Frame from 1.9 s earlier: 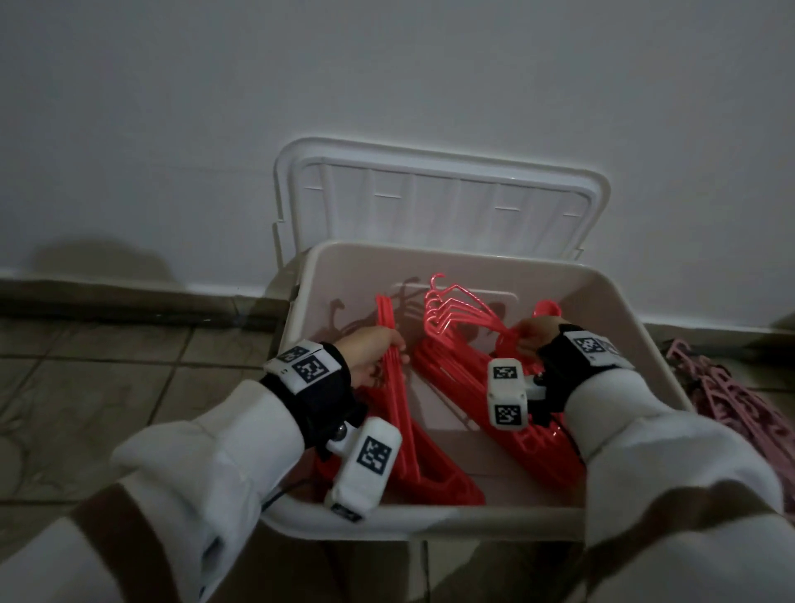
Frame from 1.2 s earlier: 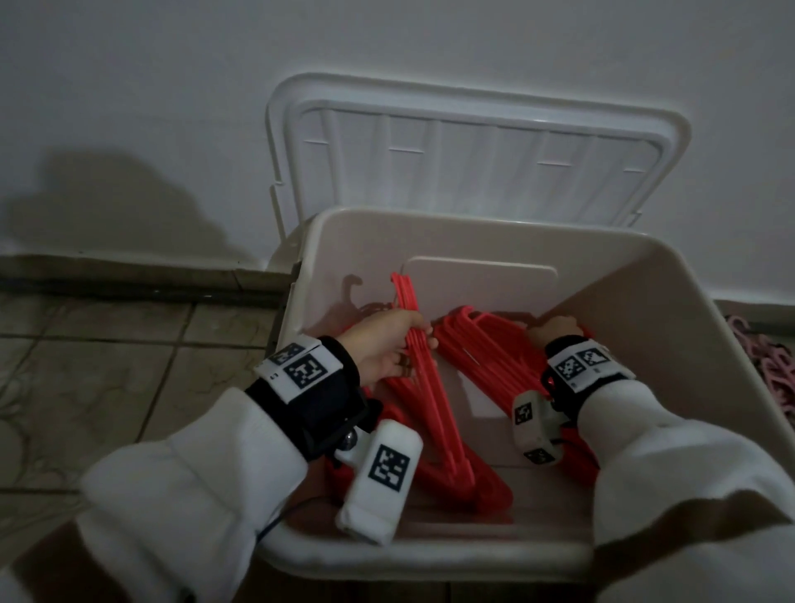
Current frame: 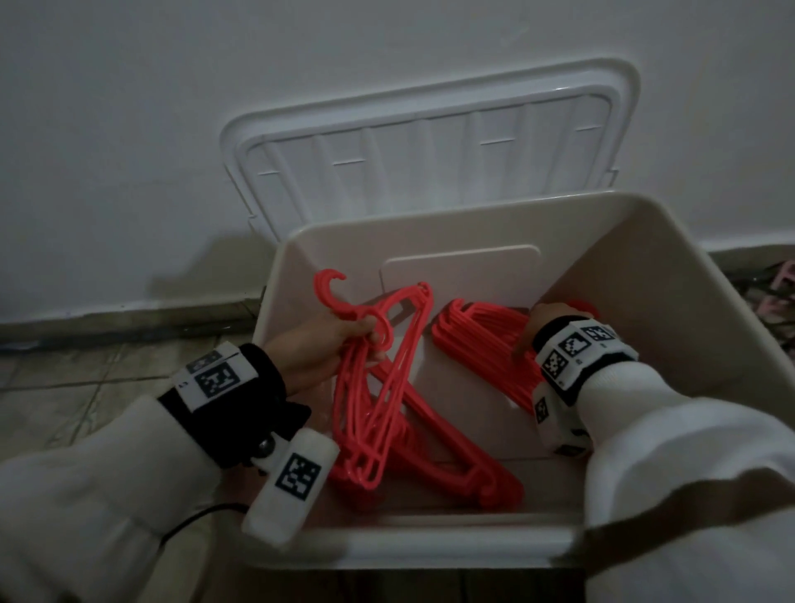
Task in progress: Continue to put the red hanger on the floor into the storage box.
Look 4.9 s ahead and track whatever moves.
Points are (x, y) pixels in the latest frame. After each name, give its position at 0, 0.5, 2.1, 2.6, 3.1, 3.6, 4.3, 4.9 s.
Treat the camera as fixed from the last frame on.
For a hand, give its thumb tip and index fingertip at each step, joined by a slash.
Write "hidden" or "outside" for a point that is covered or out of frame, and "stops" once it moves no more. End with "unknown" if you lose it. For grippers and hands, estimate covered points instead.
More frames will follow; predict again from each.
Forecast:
bunch of red hangers with ring necks: (379, 373) (405, 332) (435, 431) (432, 431) (429, 431) (417, 444) stops
bunch of red hangers: (503, 348) (519, 361) stops
left hand: (377, 319)/(377, 328) (398, 287)/(403, 301) (387, 397)/(389, 404) unknown
right hand: (522, 346)/(537, 335) (522, 342)/(535, 330) (544, 346)/(537, 326) (543, 345)/(539, 329) (506, 328)/(529, 293) (493, 368)/(503, 313) (490, 361)/(510, 298) (634, 325)/(648, 284)

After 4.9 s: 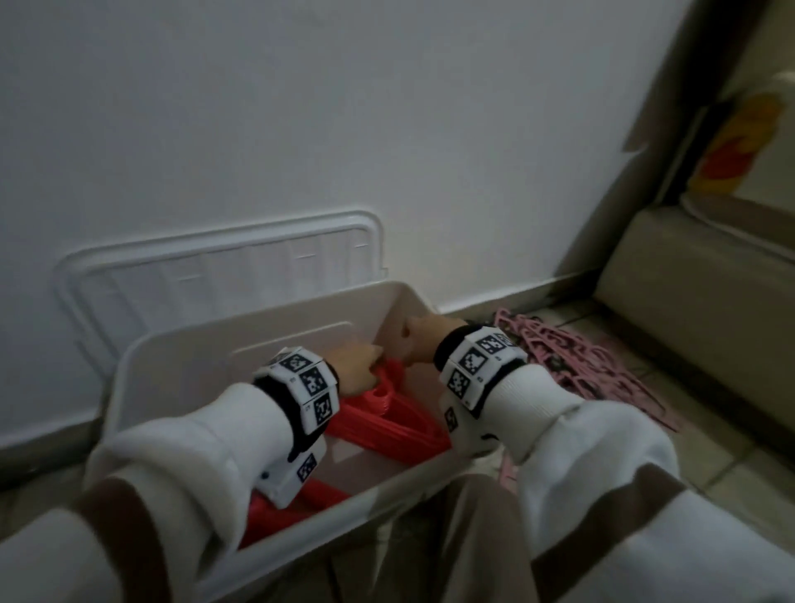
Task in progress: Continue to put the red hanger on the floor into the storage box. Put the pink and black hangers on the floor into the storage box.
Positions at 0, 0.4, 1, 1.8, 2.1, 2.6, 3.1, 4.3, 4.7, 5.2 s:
bunch of pink hangers: (565, 358) (565, 358) (568, 356) (599, 407) (624, 427) (639, 449) (651, 460) (778, 381) outside (526, 14)
black hanger: hidden (530, 340) (530, 354) (582, 412) (603, 431) (615, 430) (636, 427) (746, 330) outside outside
tangled pile of pink hangers: (590, 375) (590, 375) (568, 362) (567, 420) (572, 434) (573, 440) (572, 450) stops
left hand: (379, 371)/(380, 366) (514, 336)/(513, 330) (543, 386)/(519, 360) (551, 446)/(552, 397) (568, 458)/(572, 413) (571, 453)/(562, 411) (594, 465)/(581, 432) (710, 422)/(713, 409) (729, 278)/(771, 265) (452, 149)/(450, 121)
right hand: (400, 355)/(406, 331) (541, 357)/(544, 335) (581, 399)/(596, 365) (629, 460)/(641, 450) (674, 461)/(691, 440) (698, 485)/(704, 475) (698, 525)/(712, 538) (762, 414)/outside outside (500, 99)/(553, 46)

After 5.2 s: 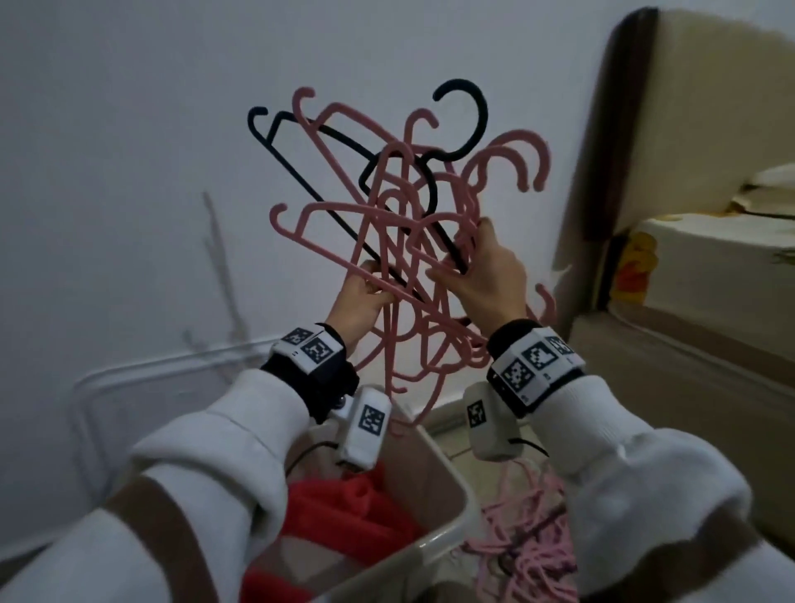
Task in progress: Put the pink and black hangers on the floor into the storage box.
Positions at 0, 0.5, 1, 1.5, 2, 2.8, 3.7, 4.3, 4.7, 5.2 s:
bunch of pink hangers: (416, 242) (301, 379) (317, 445) (310, 454) (316, 456) (329, 443) (316, 491) (324, 499) (320, 494) (316, 483)
black hanger: (391, 187) (239, 338) (266, 426) (261, 445) (271, 451) (287, 493) (251, 508) stops
left hand: (396, 295)/(394, 275) (293, 420)/(293, 416) (263, 480)/(264, 486) (271, 476)/(276, 474) (301, 492)/(304, 491) (300, 492)/(312, 489) (289, 480)/(293, 482) (284, 476)/(289, 468) (293, 488)/(307, 484) (284, 444)/(298, 434)
right hand: (422, 268)/(453, 237) (315, 397)/(337, 361) (352, 458)/(370, 443) (364, 448)/(366, 441) (351, 444)/(356, 446) (360, 401)/(352, 410) (322, 495)/(326, 501) (350, 481)/(354, 468) (328, 450)/(329, 453) (352, 413)/(346, 413)

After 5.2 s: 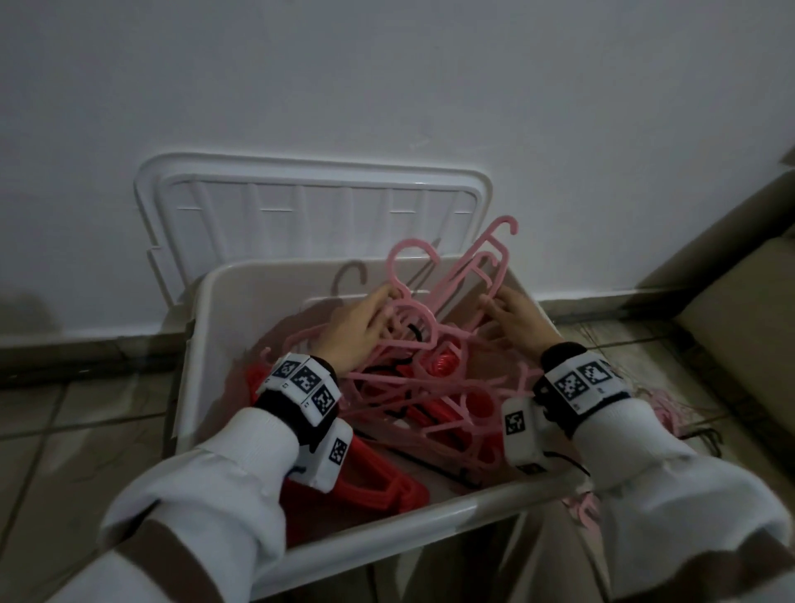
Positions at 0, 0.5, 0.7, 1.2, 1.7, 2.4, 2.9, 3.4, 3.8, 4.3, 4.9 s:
bunch of pink hangers: (422, 361) (424, 358) (430, 365) (429, 363) (441, 366) (424, 369) (421, 374) (409, 359) (403, 357) (403, 365) (402, 373)
left hand: (392, 308)/(409, 300) (393, 305)/(414, 290) (405, 318)/(429, 304) (406, 308)/(426, 306) (414, 348)/(434, 348) (390, 344)/(403, 367) (381, 368)/(386, 376) (391, 335)/(391, 326) (407, 338)/(396, 326) (391, 333)/(389, 345) (400, 344)/(377, 360)
right hand: (479, 293)/(470, 290) (469, 302)/(458, 282) (458, 313)/(454, 319) (470, 317)/(461, 310) (491, 321)/(504, 305) (505, 226)/(521, 200) (465, 249)/(441, 236) (423, 321)/(402, 329) (419, 326)/(400, 325) (476, 338)/(471, 329) (495, 319)/(491, 320)

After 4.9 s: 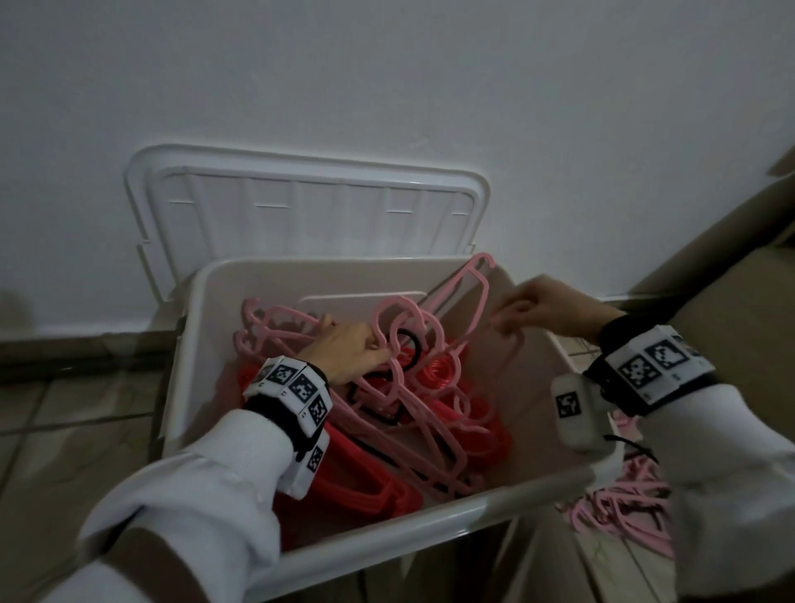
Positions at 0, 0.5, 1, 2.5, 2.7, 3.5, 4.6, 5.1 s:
bunch of pink hangers: (397, 373) (397, 361) (392, 354) (379, 395) (371, 393) (372, 393) (371, 401) (380, 392)
black hanger: (388, 398) (388, 398) (388, 398) (394, 388) (392, 379) (412, 367) (417, 358) (431, 350)
left hand: (396, 344)/(373, 360) (375, 327)/(380, 339) (360, 320)/(364, 333) (379, 391)/(364, 385) (367, 388)/(358, 373) (367, 389)/(362, 376) (372, 408)/(384, 344) (373, 398)/(379, 324)
right hand: (492, 320)/(488, 321) (428, 304)/(425, 277) (469, 343)/(467, 357) (416, 392)/(419, 393) (398, 384)/(418, 371) (424, 352)/(422, 347) (483, 379)/(472, 378) (472, 374)/(482, 366)

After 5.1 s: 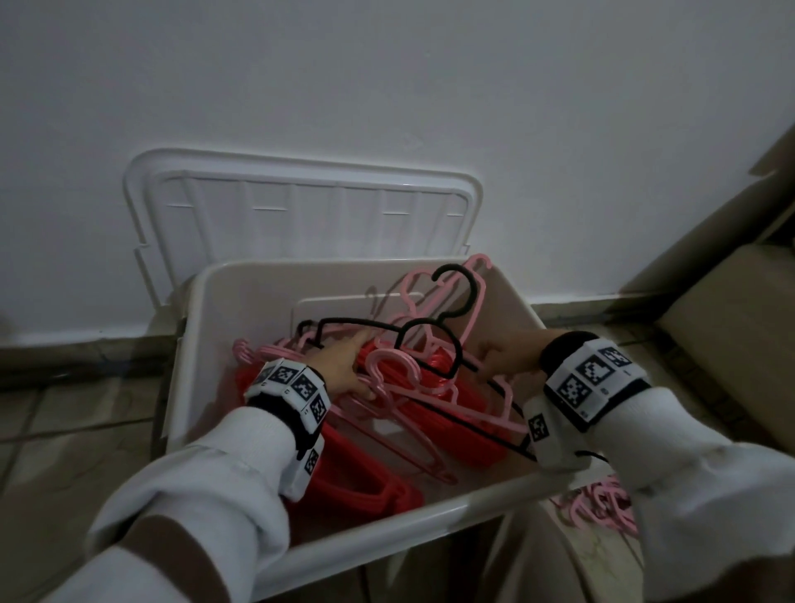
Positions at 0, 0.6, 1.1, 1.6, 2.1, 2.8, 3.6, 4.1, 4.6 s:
bunch of pink hangers: (379, 392) (384, 377) (381, 372) (380, 378) (384, 374) (382, 372) (380, 367) (376, 362) (377, 369)
black hanger: (429, 348) (421, 343) (437, 349) (439, 352) (440, 352) (440, 353) (427, 349) (443, 367) (452, 364)
left hand: (372, 398)/(376, 325) (380, 384)/(389, 319) (365, 363)/(368, 327) (371, 376)/(368, 330) (373, 363)/(358, 313) (366, 352)/(357, 312) (364, 340)/(373, 304) (379, 345)/(350, 297) (371, 354)/(354, 290)
right hand: (470, 371)/(478, 364) (436, 333)/(433, 336) (461, 338)/(457, 343) (460, 346)/(466, 343) (464, 357)/(467, 354) (470, 362)/(462, 357) (454, 355)/(449, 354) (466, 377)/(464, 372) (473, 379)/(482, 371)

